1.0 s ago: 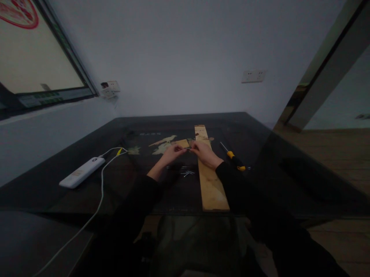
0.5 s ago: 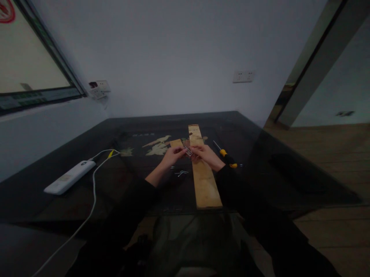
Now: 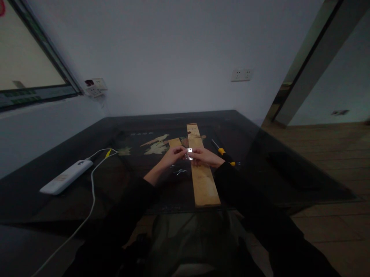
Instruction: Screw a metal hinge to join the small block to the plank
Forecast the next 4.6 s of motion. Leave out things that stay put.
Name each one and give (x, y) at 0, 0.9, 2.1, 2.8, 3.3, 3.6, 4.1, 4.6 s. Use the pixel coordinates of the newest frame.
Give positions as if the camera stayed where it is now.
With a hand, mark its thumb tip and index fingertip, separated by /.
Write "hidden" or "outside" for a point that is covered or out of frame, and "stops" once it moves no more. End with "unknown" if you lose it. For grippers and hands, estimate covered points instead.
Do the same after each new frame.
left hand: (189, 151)/(187, 155) (186, 149)/(187, 150) (186, 148)/(185, 151) (197, 150)/(195, 153) (193, 152)/(190, 156) (193, 152)/(189, 153) (192, 154)/(191, 153) (192, 157)/(191, 154)
right hand: (187, 154)/(187, 159) (187, 152)/(190, 156) (190, 145)/(192, 151) (200, 145)/(198, 143) (202, 150)/(202, 143) (197, 144)/(195, 140) (199, 151)/(198, 151) (183, 173)/(180, 172)

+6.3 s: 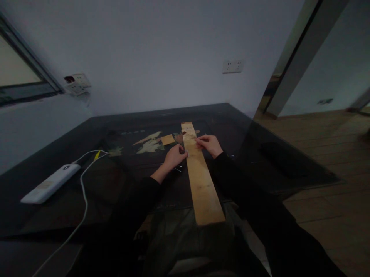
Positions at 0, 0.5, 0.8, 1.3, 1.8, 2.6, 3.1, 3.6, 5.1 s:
small silver screw: (195, 138) (197, 142) (198, 141) (197, 139) (190, 146) (187, 148) stops
left hand: (186, 153)/(184, 152) (187, 153)/(187, 151) (190, 151)/(192, 147) (190, 152)/(190, 146) (190, 152)/(188, 145) stops
right hand: (194, 140)/(196, 141) (197, 141)/(199, 146) (198, 141)/(199, 146) (197, 141)/(198, 143) (189, 146)/(189, 147) (188, 147)/(187, 148) stops

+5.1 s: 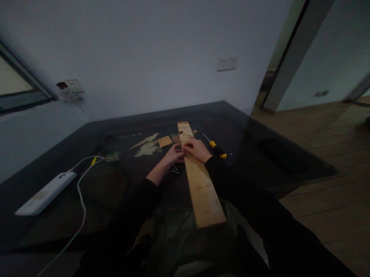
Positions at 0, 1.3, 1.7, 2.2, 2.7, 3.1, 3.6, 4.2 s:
yellow and black screwdriver: (214, 145) (212, 124) (202, 125) (204, 128) (203, 128) (203, 129) (193, 126) (187, 126)
right hand: (183, 147)/(184, 148) (215, 125)/(221, 120) (209, 113)/(216, 105) (209, 117)/(215, 110) (208, 117)/(215, 111) (207, 118)/(213, 111) (194, 117)/(194, 104) (185, 114)/(184, 108)

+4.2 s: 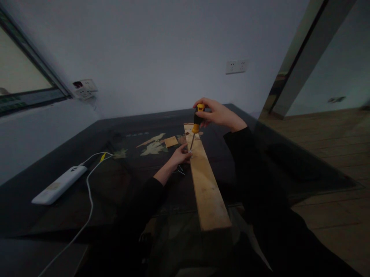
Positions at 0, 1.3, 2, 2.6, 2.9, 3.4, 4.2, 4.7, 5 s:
right hand: (195, 115)/(193, 109) (190, 109)/(189, 110) (189, 111)/(192, 113) (192, 109)/(196, 111) (193, 113)/(189, 110) (193, 113)/(192, 106) (197, 115)/(194, 114) (199, 116)/(196, 110) (194, 111)/(199, 111)

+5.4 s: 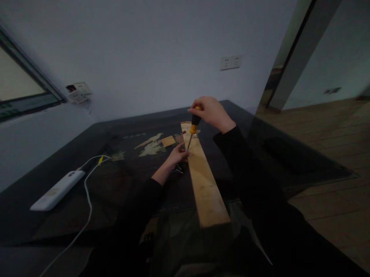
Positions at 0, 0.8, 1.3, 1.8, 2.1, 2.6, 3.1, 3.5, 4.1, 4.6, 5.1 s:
right hand: (190, 110)/(191, 112) (187, 111)/(190, 111) (188, 111)/(193, 113) (194, 115)/(189, 113) (190, 115)/(192, 113) (193, 116)/(192, 115) (192, 114)/(196, 114) (192, 115)/(194, 115) (196, 118)/(190, 114) stops

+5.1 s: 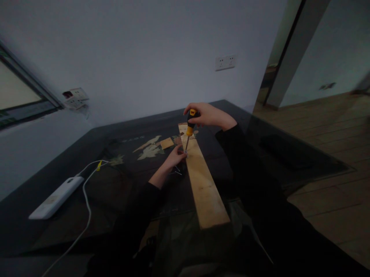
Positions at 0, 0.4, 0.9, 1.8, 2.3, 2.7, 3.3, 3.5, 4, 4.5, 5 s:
yellow and black screwdriver: (190, 129) (189, 130) (189, 130) (190, 130) (189, 130) (192, 122) (222, 128) stops
small silver screw: hidden hidden hidden hidden hidden hidden (177, 168) (177, 168) (178, 168) (175, 159) (176, 158)
left hand: (188, 154)/(184, 145) (188, 154)/(184, 146) (186, 151)/(184, 144) (186, 153)/(183, 144) (186, 153)/(183, 145) (186, 153)/(183, 145) (181, 153)/(179, 145) (174, 159)/(175, 157) (176, 168)/(176, 167) (173, 157)/(172, 157) (174, 158)/(174, 157)
right hand: (191, 122)/(185, 116) (190, 122)/(184, 116) (187, 122)/(185, 117) (186, 122)/(185, 117) (186, 122)/(185, 117) (192, 112)/(192, 103) (233, 117)/(234, 122) stops

